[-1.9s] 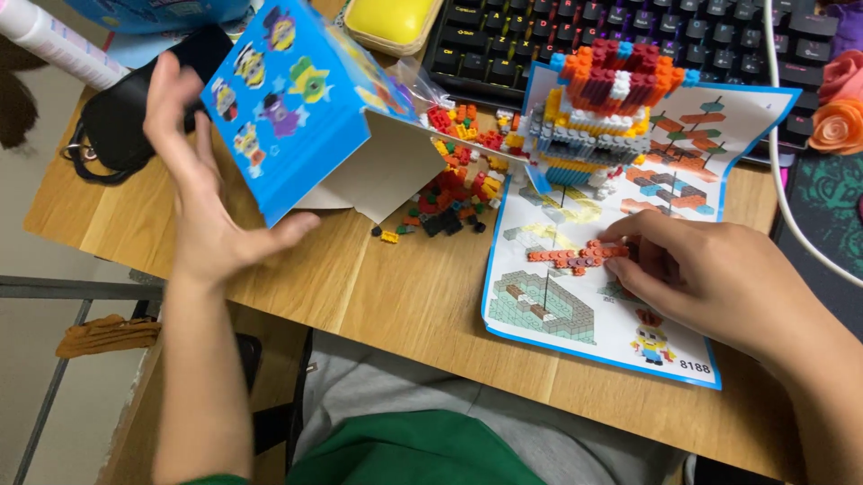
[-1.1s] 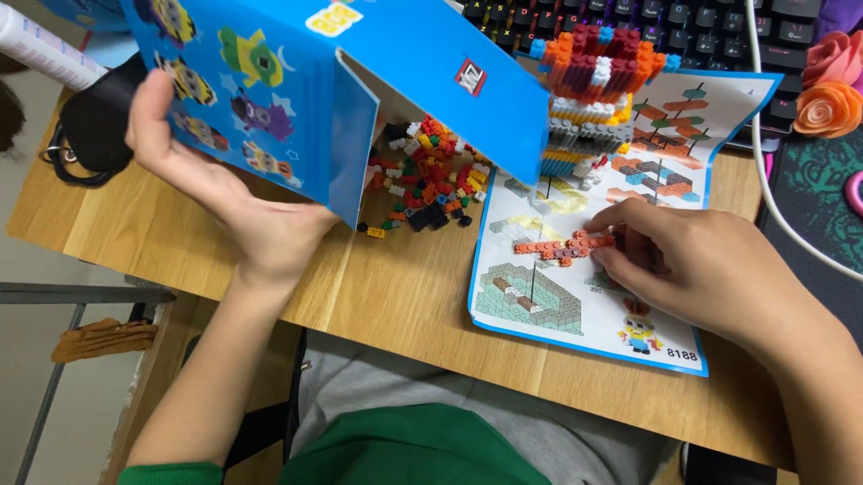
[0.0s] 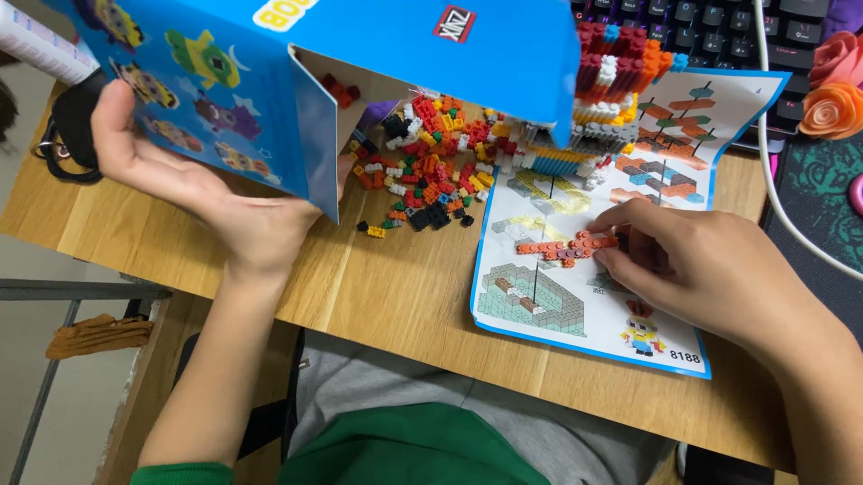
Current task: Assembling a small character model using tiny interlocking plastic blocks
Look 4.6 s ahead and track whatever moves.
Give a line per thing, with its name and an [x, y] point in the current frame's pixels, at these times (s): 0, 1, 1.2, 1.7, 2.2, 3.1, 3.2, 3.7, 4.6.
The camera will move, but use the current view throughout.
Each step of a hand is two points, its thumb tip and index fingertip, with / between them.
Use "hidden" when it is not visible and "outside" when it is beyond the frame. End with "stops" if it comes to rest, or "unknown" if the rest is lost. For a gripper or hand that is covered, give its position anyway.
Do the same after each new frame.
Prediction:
blue cardboard toy box: [276, 84] [285, 83] [266, 76] [197, 108] [217, 103] stops
left hand: [340, 146]/[116, 100] [336, 125]/[122, 108] [330, 154]/[106, 107] [102, 147]/[164, 106] [224, 182]/[115, 153] [489, 160]/[481, 149] [484, 157]/[483, 146] [577, 252]/[580, 242] [569, 244]/[573, 241]

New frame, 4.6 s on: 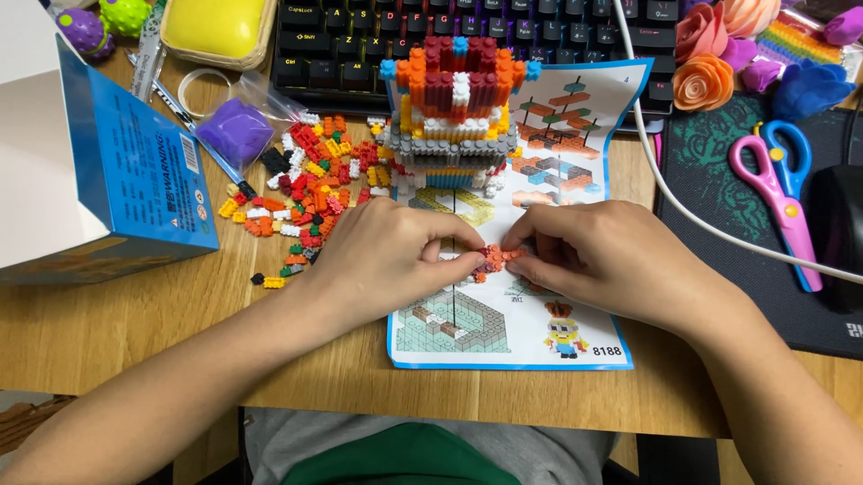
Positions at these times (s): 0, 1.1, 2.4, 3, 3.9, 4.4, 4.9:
left hand: [476, 257]/[481, 251] [482, 254]/[482, 252] [484, 257]/[484, 255] [474, 282]/[467, 262] [376, 253]/[386, 216] [325, 216]/[330, 206] [269, 204]/[288, 169]

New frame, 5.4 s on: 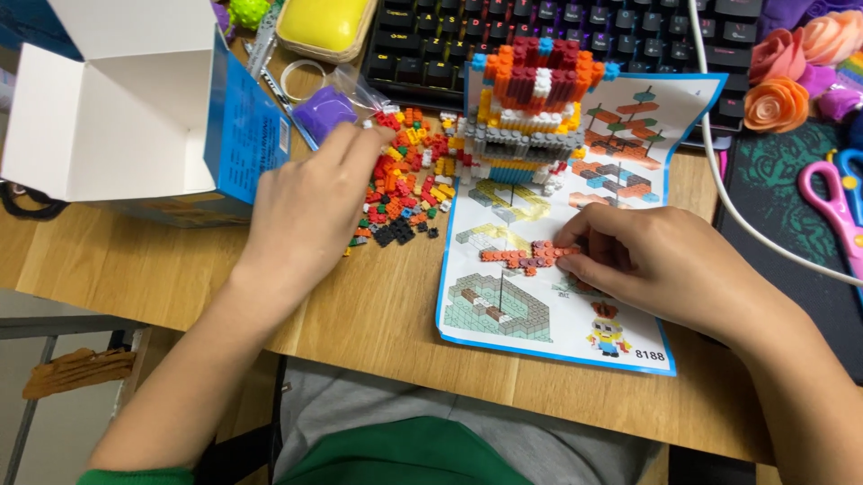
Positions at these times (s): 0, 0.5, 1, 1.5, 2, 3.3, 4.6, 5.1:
left hand: [349, 162]/[380, 131] [501, 259]/[525, 248] [522, 242]/[520, 227] [518, 238]/[516, 227] [519, 241]/[521, 223] [526, 252]/[527, 242] [522, 249]/[520, 254] [521, 249]/[524, 254]

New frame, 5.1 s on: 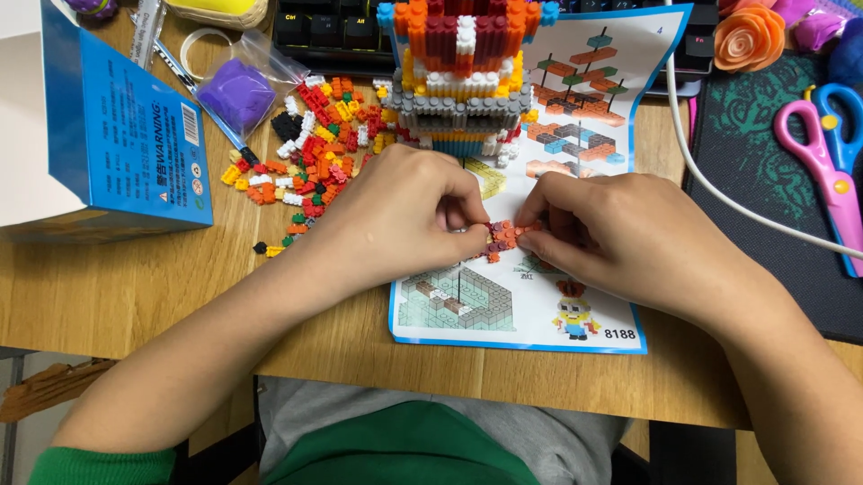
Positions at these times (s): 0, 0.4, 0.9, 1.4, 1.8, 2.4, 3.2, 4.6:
left hand: [475, 231]/[479, 236] [479, 233]/[478, 240] [490, 238]/[477, 244] [489, 240]/[476, 244] [488, 239]/[480, 241] [479, 259]/[471, 256] [269, 186]/[307, 146] [295, 157]/[301, 117]

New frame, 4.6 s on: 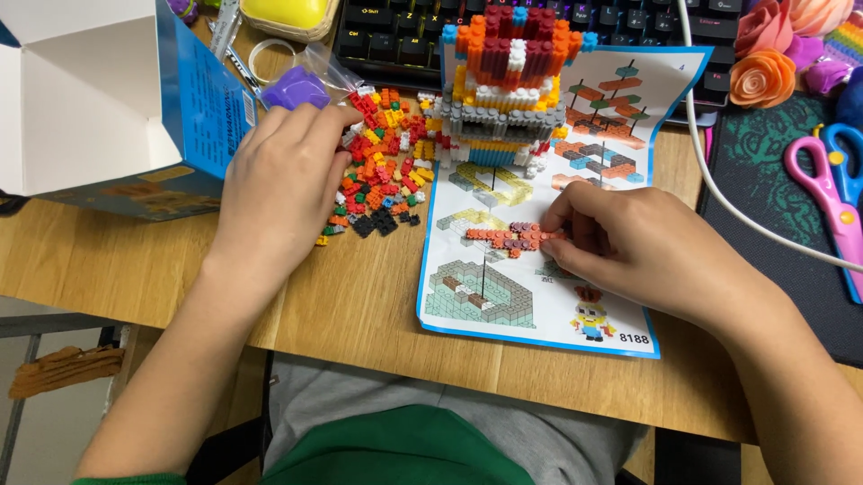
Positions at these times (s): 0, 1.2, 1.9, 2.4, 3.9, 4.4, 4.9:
left hand: [343, 157]/[354, 121] [508, 235]/[524, 215] [499, 231]/[513, 210] [501, 232]/[518, 213] stops

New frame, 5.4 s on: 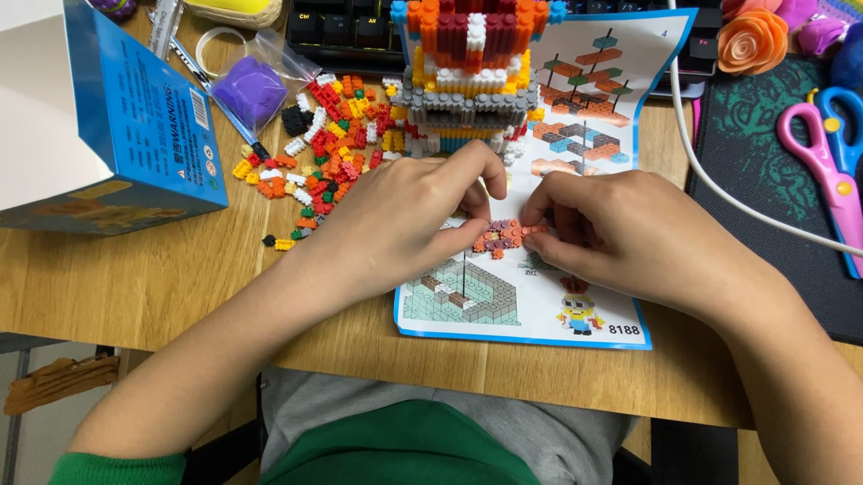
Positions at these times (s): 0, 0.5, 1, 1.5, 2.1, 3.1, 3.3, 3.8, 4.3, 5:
left hand: [478, 222]/[490, 194] [479, 224]/[489, 195] [480, 221]/[493, 196] [476, 218]/[489, 199] [456, 233]/[454, 222] [458, 235]/[460, 213] [398, 212]/[418, 181] [235, 186]/[273, 152] [305, 190]/[308, 154] [470, 229]/[477, 210]

